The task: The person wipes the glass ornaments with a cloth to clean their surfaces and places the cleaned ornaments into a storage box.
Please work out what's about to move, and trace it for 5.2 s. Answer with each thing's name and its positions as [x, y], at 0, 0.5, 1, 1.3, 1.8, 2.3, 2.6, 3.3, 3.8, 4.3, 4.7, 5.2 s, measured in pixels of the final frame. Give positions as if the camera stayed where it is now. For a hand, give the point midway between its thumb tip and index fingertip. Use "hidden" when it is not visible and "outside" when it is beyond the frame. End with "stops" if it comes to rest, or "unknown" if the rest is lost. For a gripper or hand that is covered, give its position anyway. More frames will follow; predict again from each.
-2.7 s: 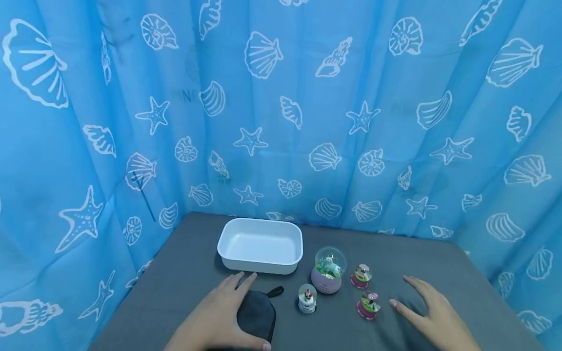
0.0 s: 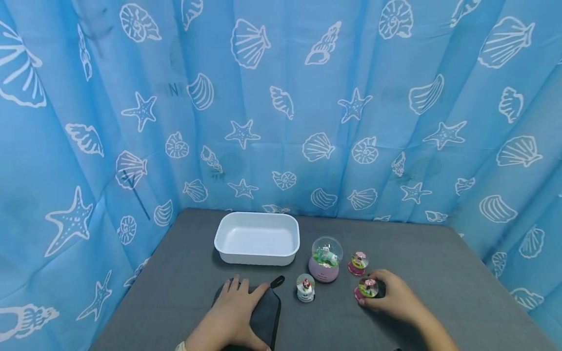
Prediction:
dark gray and green cleaning cloth: [256, 315] [256, 315] [256, 317] [258, 318] [261, 314] [265, 299] [272, 291] [281, 278] [279, 285] [282, 284] [280, 278] [279, 280]
small snow globe with pink base: [366, 291] [366, 290] [366, 288] [355, 286] [347, 287] [336, 287] [316, 287] [308, 268] [312, 279] [304, 273] stops
left hand: [275, 314] [273, 321] [269, 320] [270, 322] [270, 318] [279, 298] [289, 288] [300, 272] [298, 278] [305, 284] [302, 278] [303, 280]
right hand: [369, 291] [368, 291] [367, 290] [360, 287] [352, 289] [340, 290] [325, 287] [319, 269] [323, 277] [314, 273] [319, 269] [319, 278]

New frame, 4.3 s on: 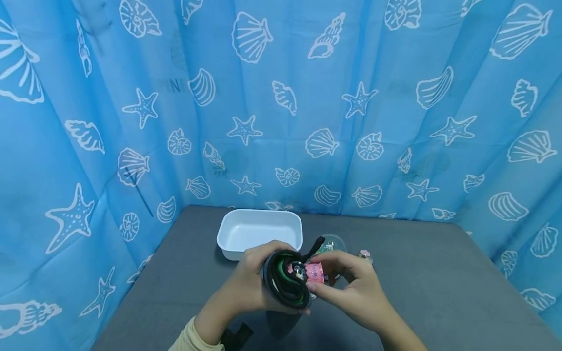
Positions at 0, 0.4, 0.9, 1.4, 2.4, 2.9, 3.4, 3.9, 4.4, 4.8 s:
dark gray and green cleaning cloth: [284, 284] [282, 278] [281, 280] [282, 280] [281, 279] [281, 279] [282, 277] [281, 277] [279, 275] [277, 273]
left hand: [307, 283] [305, 278] [305, 279] [306, 278] [302, 275] [302, 276] [305, 276] [303, 275] [300, 271] [299, 269]

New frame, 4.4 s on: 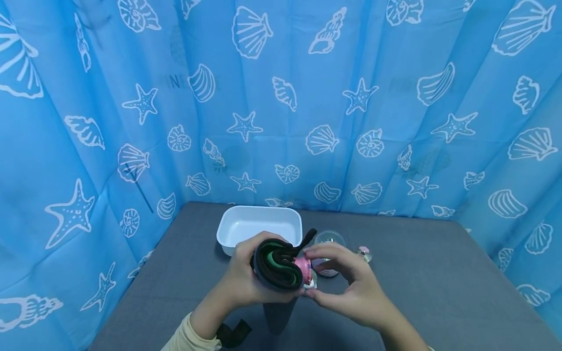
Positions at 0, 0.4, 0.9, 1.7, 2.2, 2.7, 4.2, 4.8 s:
dark gray and green cleaning cloth: [278, 271] [276, 269] [277, 271] [273, 263] stops
left hand: [299, 268] [298, 266] [299, 269] [295, 260] [294, 252] [294, 247] [298, 255] [299, 254]

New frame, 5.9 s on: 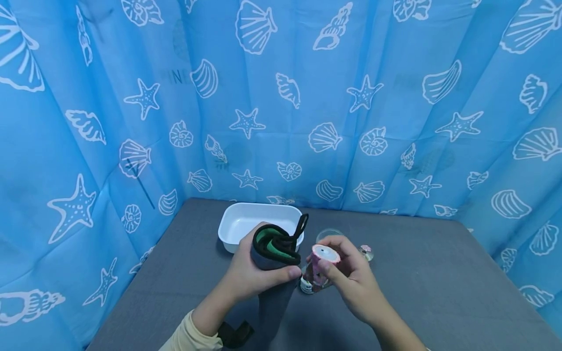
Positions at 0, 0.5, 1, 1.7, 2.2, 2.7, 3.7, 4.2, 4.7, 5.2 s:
small snow globe with pink base: [321, 266] [321, 261] [313, 265] [309, 267] [304, 262] stops
right hand: [324, 253] [324, 257] [317, 261] [314, 263] [314, 259] [311, 264] [311, 261] [312, 265] [309, 272] [313, 263]

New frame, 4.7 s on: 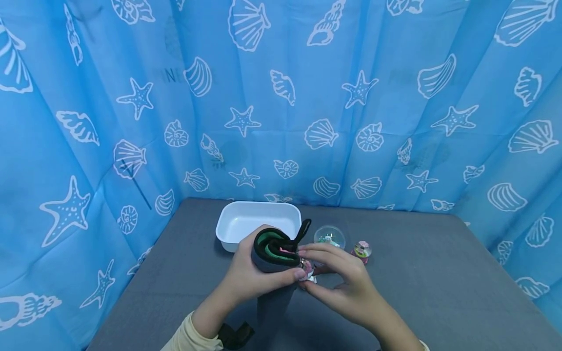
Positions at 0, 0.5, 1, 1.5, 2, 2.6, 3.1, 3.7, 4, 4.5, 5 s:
right hand: [305, 270] [310, 261] [310, 262] [309, 270] [308, 266] [310, 258] [311, 266] [310, 270] [313, 266] [319, 271] [320, 269]

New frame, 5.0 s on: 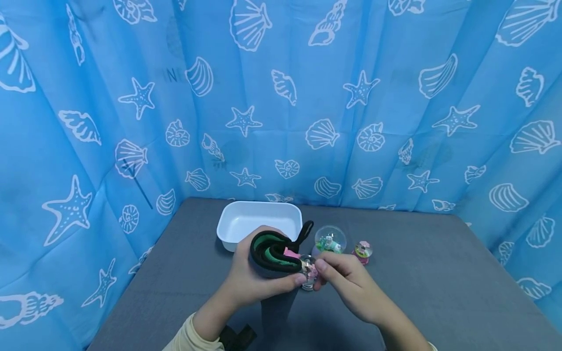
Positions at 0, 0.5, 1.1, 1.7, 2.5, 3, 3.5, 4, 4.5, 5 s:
dark gray and green cleaning cloth: [275, 262] [272, 260] [272, 259] [275, 261] [271, 259] [270, 259] [272, 261] [272, 259] [257, 250] [256, 247]
small snow globe with pink base: [304, 264] [302, 262] [301, 261] [302, 262] [300, 260] [301, 261] [305, 260] [313, 254] [324, 241] [307, 229]
left hand: [299, 257] [297, 254] [297, 254] [300, 257] [296, 253] [296, 255] [297, 256] [295, 252] [279, 239] [278, 236]
right hand: [321, 269] [317, 268] [310, 268] [316, 264] [311, 270] [310, 269] [316, 262] [328, 252] [337, 242] [313, 227]

